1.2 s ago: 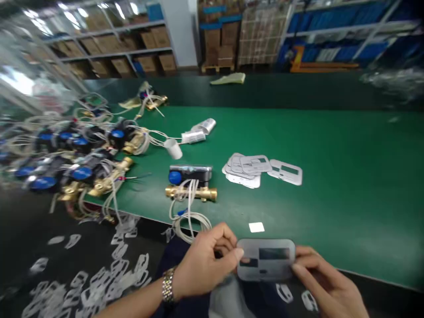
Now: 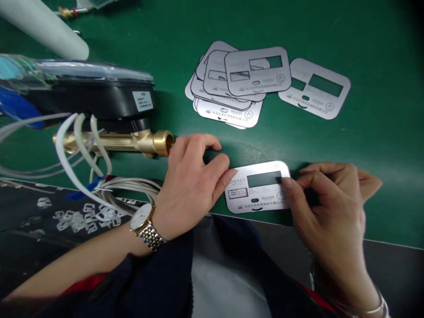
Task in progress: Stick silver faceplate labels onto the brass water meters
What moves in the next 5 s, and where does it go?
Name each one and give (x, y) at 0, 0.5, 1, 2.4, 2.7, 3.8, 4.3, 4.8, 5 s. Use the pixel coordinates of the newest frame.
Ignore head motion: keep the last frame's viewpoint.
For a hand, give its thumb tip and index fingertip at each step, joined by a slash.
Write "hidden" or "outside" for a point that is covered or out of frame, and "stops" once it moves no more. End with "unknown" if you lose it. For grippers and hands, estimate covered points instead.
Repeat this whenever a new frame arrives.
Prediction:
silver faceplate label: (258, 187) (258, 186) (258, 187) (254, 190) (247, 198) hidden (306, 176) (54, 163) (63, 178)
brass water meter with cables: (99, 106) (99, 106) (99, 106) (99, 106) (99, 106) (99, 106) (90, 126) (88, 192) (82, 218)
left hand: (232, 172)/(220, 173) (233, 171)/(221, 173) (235, 171)/(221, 172) (227, 211)/(252, 196) (228, 216)/(241, 201) unknown
right hand: (285, 181)/(293, 194) (286, 179)/(293, 195) (283, 180)/(293, 195) (269, 209)/(280, 225) (258, 223)/(267, 244) unknown

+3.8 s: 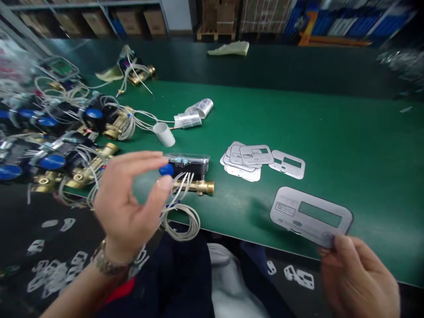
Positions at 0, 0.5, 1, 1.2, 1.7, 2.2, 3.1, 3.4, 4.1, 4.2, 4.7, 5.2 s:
silver faceplate label: hidden (287, 203) (198, 189) (191, 196) (184, 196) (183, 200) (184, 201) (184, 201) (183, 201) (184, 201) (183, 203) (184, 206)
brass water meter with cables: (187, 174) (186, 176) (176, 209) (178, 220) (184, 219) (185, 216) (183, 215) (181, 215) (177, 214) (177, 214) (173, 215) (169, 211)
left hand: (172, 196)/(167, 172) (167, 179)/(166, 166) (162, 221)/(159, 204) (140, 209)/(152, 206) (154, 206)/(154, 207) (157, 209)/(153, 216) (159, 209)/(153, 216) (159, 209)/(153, 216) (160, 210)/(153, 217) (160, 209)/(153, 216) (164, 213)/(149, 212) (174, 219)/(167, 181)

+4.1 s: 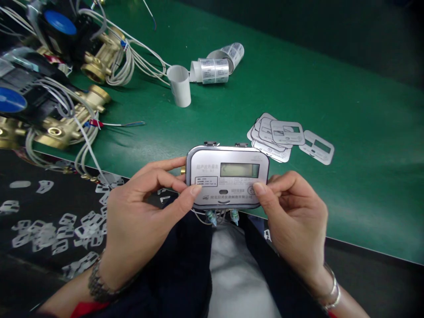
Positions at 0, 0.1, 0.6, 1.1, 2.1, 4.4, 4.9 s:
silver faceplate label: (229, 178) (230, 178) (228, 180) (227, 184) (224, 190) hidden hidden
brass water meter with cables: (224, 194) (224, 194) (220, 195) (210, 189) (223, 194) hidden (123, 114)
silver faceplate label: (317, 148) (317, 148) (317, 148) (317, 148) (317, 148) (317, 148) (329, 148)
left hand: (199, 187)/(190, 195) (199, 186)/(190, 194) (201, 191)/(182, 188) (213, 199)/(198, 149) (219, 201)/(204, 150) unknown
right hand: (255, 184)/(267, 200) (255, 184)/(267, 201) (253, 187)/(263, 203) (249, 188)/(260, 207) (236, 204)/(240, 158) (337, 199)/(355, 180) (334, 186)/(339, 154)

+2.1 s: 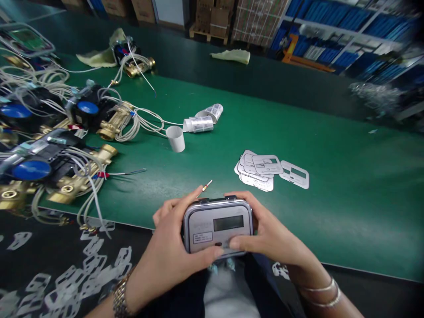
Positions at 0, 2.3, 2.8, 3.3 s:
brass water meter with cables: (219, 235) hidden (136, 175) (136, 175)
silver faceplate label: (294, 175) (294, 175) (304, 175) (308, 179)
right hand: (230, 244)/(229, 198) (325, 223)/(334, 203) (318, 210)/(313, 181) (333, 196)/(334, 178)

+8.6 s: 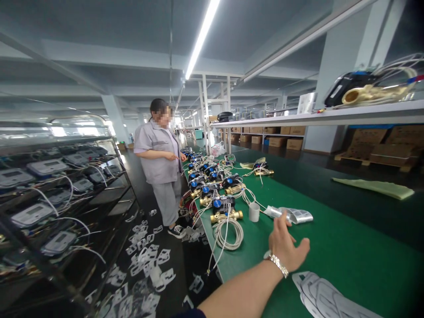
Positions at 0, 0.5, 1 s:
left hand: (306, 242)/(285, 213) (300, 245)/(282, 224) (312, 249)/(301, 231)

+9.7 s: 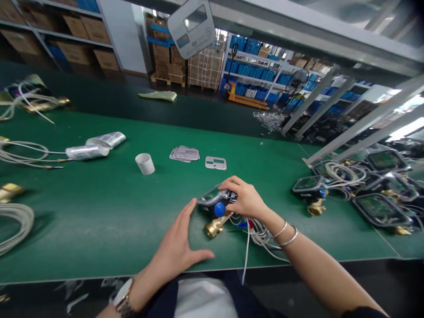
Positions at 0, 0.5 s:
brass water meter with cables: (219, 208) (201, 219)
left hand: (211, 250)/(195, 202) (201, 249)/(180, 204)
right hand: (227, 205)/(219, 190) (208, 220)/(205, 192)

